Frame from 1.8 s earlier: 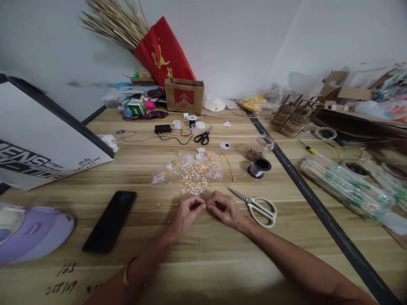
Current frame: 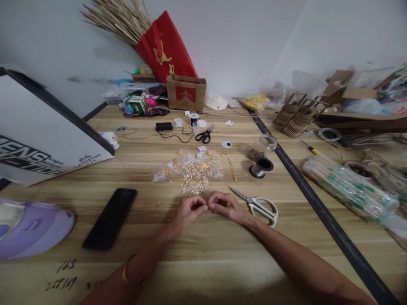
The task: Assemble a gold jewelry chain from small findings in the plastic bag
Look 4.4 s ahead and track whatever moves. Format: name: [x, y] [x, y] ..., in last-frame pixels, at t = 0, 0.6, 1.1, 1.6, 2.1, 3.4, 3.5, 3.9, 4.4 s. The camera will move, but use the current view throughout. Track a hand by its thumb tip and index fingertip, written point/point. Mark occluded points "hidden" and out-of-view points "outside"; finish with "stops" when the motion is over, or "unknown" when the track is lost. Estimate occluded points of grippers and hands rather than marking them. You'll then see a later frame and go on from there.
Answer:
left hand: [209, 208]/[206, 210] [209, 203]/[205, 208] [208, 205]/[205, 209] [208, 204]/[207, 208] [207, 207]/[209, 206] [208, 204]/[205, 205] stops
right hand: [211, 206]/[210, 209] [211, 211]/[210, 215] [211, 210]/[212, 214] [211, 208]/[212, 211] [211, 207]/[213, 211] [211, 205]/[211, 210] [211, 205]/[211, 209] [212, 201]/[214, 205] [215, 198]/[215, 205]

